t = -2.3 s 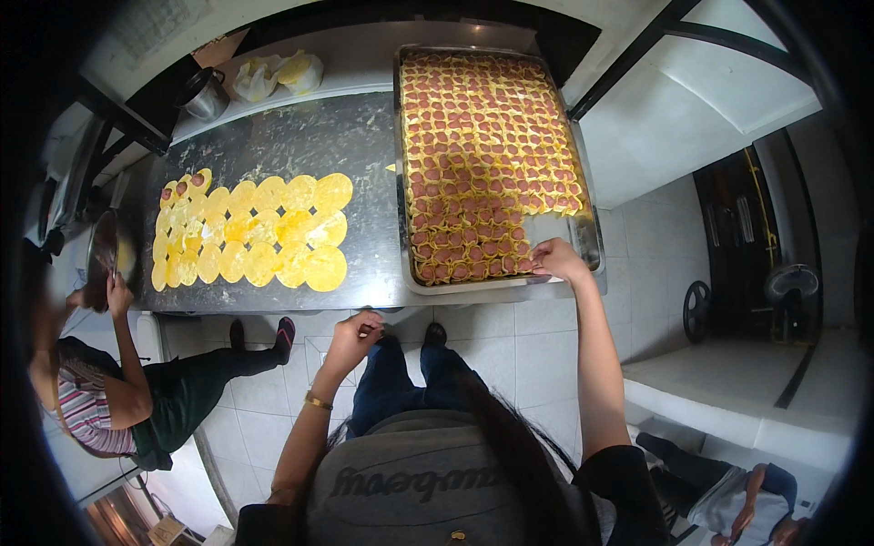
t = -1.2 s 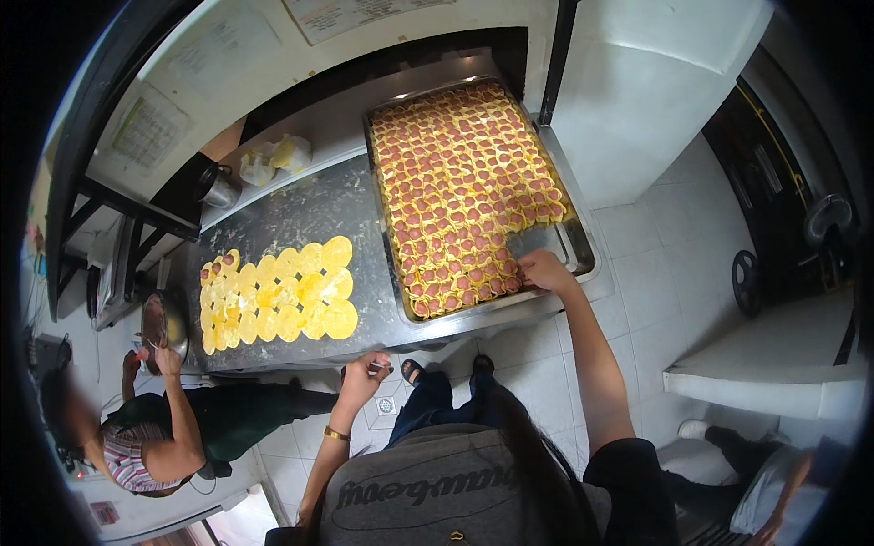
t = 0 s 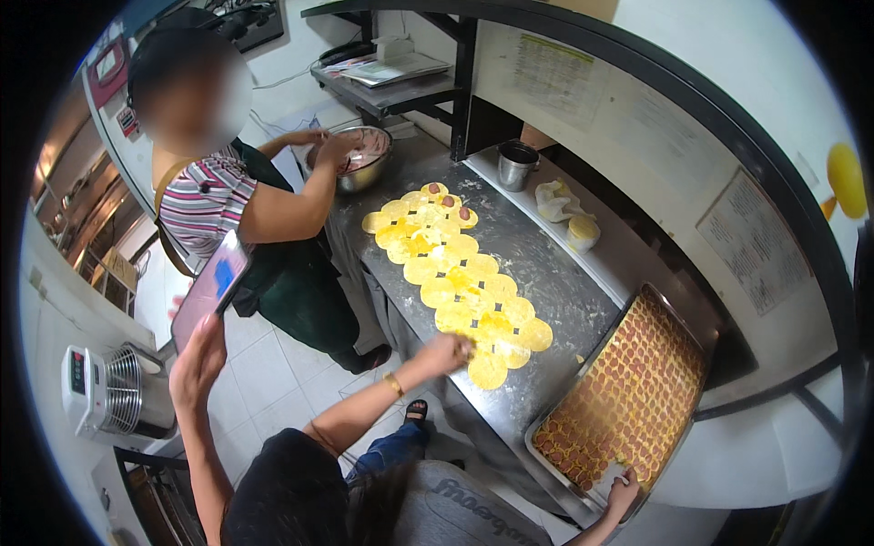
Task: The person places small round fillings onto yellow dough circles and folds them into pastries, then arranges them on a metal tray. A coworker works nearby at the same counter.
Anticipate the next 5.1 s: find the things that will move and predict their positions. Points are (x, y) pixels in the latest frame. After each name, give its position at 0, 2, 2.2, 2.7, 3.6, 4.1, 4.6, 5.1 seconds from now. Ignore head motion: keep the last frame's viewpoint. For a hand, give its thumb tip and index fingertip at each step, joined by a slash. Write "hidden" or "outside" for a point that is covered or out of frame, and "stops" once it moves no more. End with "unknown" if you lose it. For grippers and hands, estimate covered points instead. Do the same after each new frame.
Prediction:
yellow dough circle with meat filling: (464, 216) (515, 348) (491, 379) (493, 390) (496, 395) (495, 403) stops
left hand: (469, 347)/(470, 343) (503, 322)/(516, 323) (484, 363)/(491, 360) (480, 385)/(489, 377) (483, 392)/(485, 385) (484, 408)/(491, 389) stops
right hand: (617, 480)/(627, 468) (526, 359)/(524, 354) (508, 387)/(505, 387) (500, 399)/(503, 390) (497, 406)/(505, 391) (505, 410)/(504, 394) stops

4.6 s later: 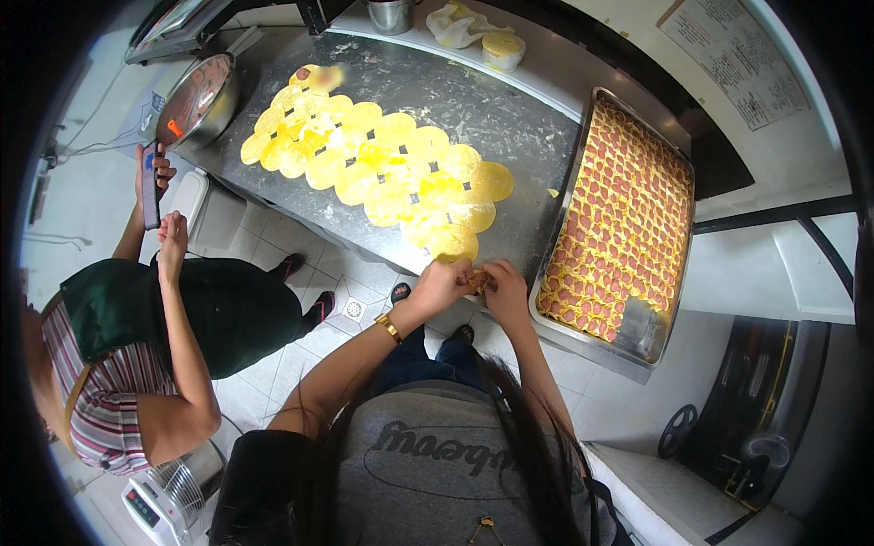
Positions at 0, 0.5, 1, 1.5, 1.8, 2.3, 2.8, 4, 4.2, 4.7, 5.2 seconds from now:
yellow dough circle with meat filling: (478, 280) (477, 280) (478, 277) (480, 276) (480, 276) (481, 277) (471, 275) (624, 299) (621, 298) hidden hidden
left hand: (471, 287)/(467, 275) (469, 287)/(466, 272) (472, 285)/(468, 271) (470, 283)/(472, 267) (469, 282)/(473, 265) (473, 283)/(473, 270) (456, 282)/(463, 266) (460, 318)/(469, 307) (456, 313)/(465, 300) (332, 119)/(331, 115) (297, 88)/(298, 87)
right hand: (489, 284)/(483, 269) (487, 282)/(482, 268) (487, 282)/(481, 268) (491, 283)/(487, 263) (491, 282)/(488, 262) (487, 284)/(486, 266) (479, 283)/(484, 261) (617, 297)/(624, 291) (618, 299)/(622, 293) (636, 333)/(644, 328) (586, 311)/(594, 299)

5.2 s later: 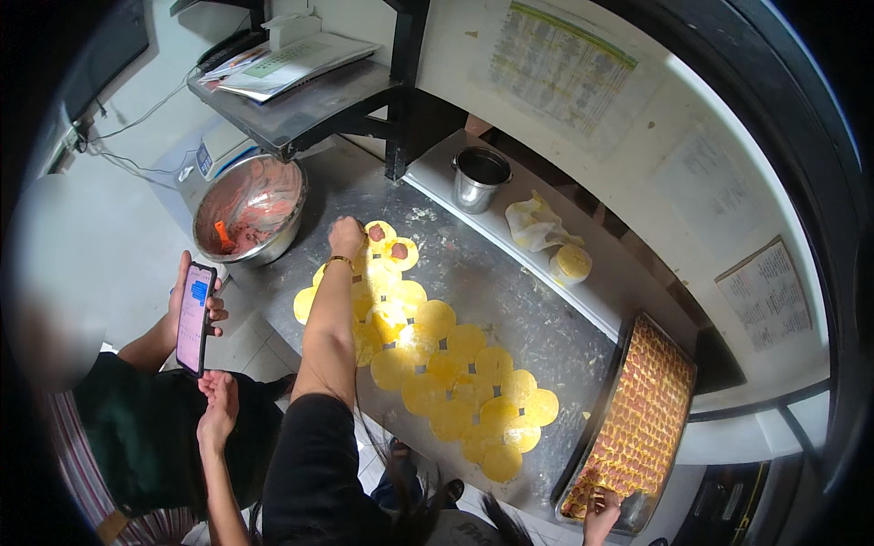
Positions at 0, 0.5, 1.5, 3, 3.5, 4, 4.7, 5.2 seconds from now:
yellow dough circle with meat filling: (377, 233) (413, 230) (505, 473) (510, 486) (512, 484) (515, 481) (510, 481) (598, 484)
left hand: (356, 231)/(356, 229) (391, 230)/(401, 221) (492, 469)/(500, 461) (500, 488)/(499, 478) (501, 488)/(505, 476) (498, 483)/(501, 473) (500, 481)/(502, 471) (463, 473)/(472, 461)
right hand: (592, 503)/(600, 494) (580, 479)/(585, 470) (510, 476)/(515, 465) (513, 485)/(514, 477) (512, 485)/(516, 472) (514, 481)/(515, 473) (509, 483)/(511, 472) (589, 489)/(603, 480)

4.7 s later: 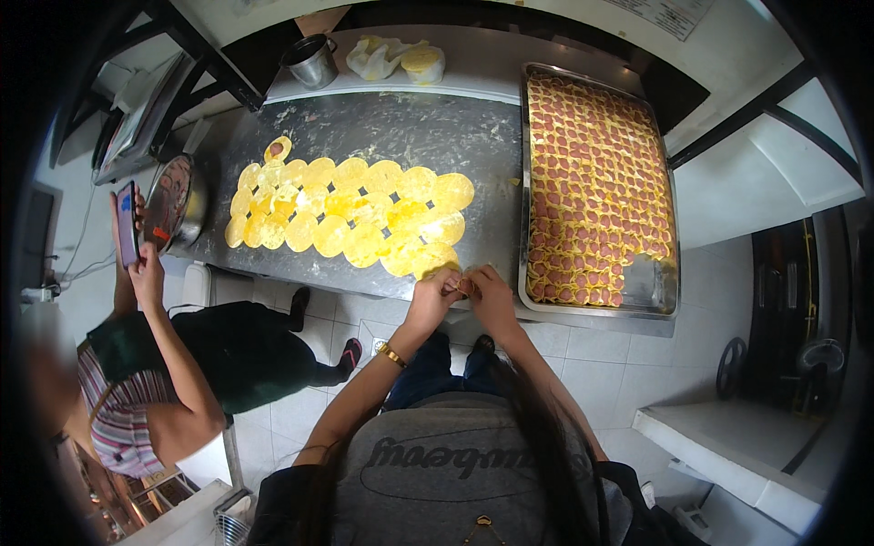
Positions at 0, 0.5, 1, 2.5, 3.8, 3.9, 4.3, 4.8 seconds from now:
yellow dough circle with meat filling: (464, 285) (574, 255) (621, 270) hidden hidden hidden hidden hidden
yellow dough circle with meat filling: (276, 149) (276, 149) (276, 149) (285, 152) (460, 284) (460, 286) (454, 287) (462, 283)
left hand: (463, 292)/(458, 280) (412, 295)/(414, 279) (406, 311)/(410, 294) (266, 153)/(265, 156) (437, 294)/(442, 273) (443, 296)/(444, 278) (447, 294)/(439, 287) (456, 296)/(451, 291)
right hand: (469, 289)/(464, 275) (571, 267)/(579, 249) (621, 272)/(626, 261) (616, 309)/(619, 293) (476, 289)/(473, 279) (472, 290)/(470, 277) (466, 293)/(465, 278) (473, 289)/(465, 273)

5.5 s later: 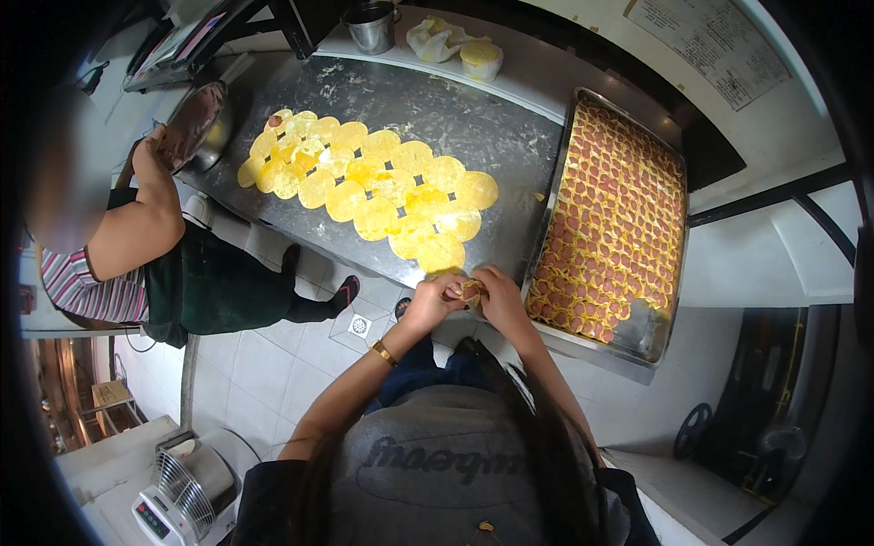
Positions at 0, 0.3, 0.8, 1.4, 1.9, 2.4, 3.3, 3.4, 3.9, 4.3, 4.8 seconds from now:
yellow dough circle with meat filling: (468, 289) (465, 289) (465, 291) (466, 288) (458, 286) (629, 330) (615, 320) (615, 319) (616, 313) hidden hidden
left hand: (462, 304)/(463, 281) (467, 296)/(459, 282) (462, 301)/(458, 283) (460, 296)/(455, 283) (453, 297)/(449, 286) (436, 300)/(440, 291) (439, 332)/(442, 324) (439, 332)/(442, 324) (437, 330)/(441, 322) (437, 324)/(440, 314) (431, 321)/(435, 310)
right hand: (480, 291)/(473, 282) (476, 288)/(470, 278) (476, 294)/(471, 280) (477, 289)/(471, 278) (469, 296)/(460, 280) (622, 332)/(630, 321) (611, 325)/(614, 307) (613, 324)/(616, 306) (615, 323)/(619, 301) (627, 336)/(630, 322) (631, 358)/(635, 342)

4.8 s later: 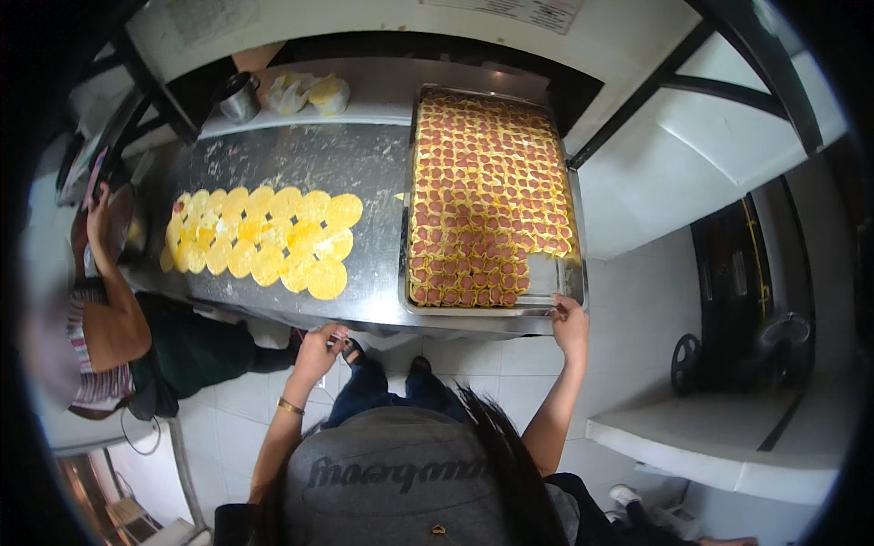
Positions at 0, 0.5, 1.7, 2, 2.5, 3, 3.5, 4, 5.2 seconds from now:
yellow dough circle with meat filling: (180, 206) (180, 206) (180, 206) (180, 206) (188, 209) (180, 205) (260, 214) (354, 289) (349, 294)
left hand: (342, 342)/(342, 332) (345, 343)/(348, 331) (188, 244)/(189, 242) (176, 222)/(177, 220) (188, 218)/(186, 217) (178, 208)/(181, 205) (254, 216)/(265, 203) (339, 297)/(347, 282) (347, 304)/(344, 296)
right hand: (556, 313)/(554, 296) (516, 336)/(510, 318) (488, 295)/(480, 287) (439, 283)/(433, 270) (389, 274)/(380, 264) (379, 281)/(369, 265) (315, 245)/(314, 234) (378, 296)/(375, 288) (367, 306)/(363, 286)

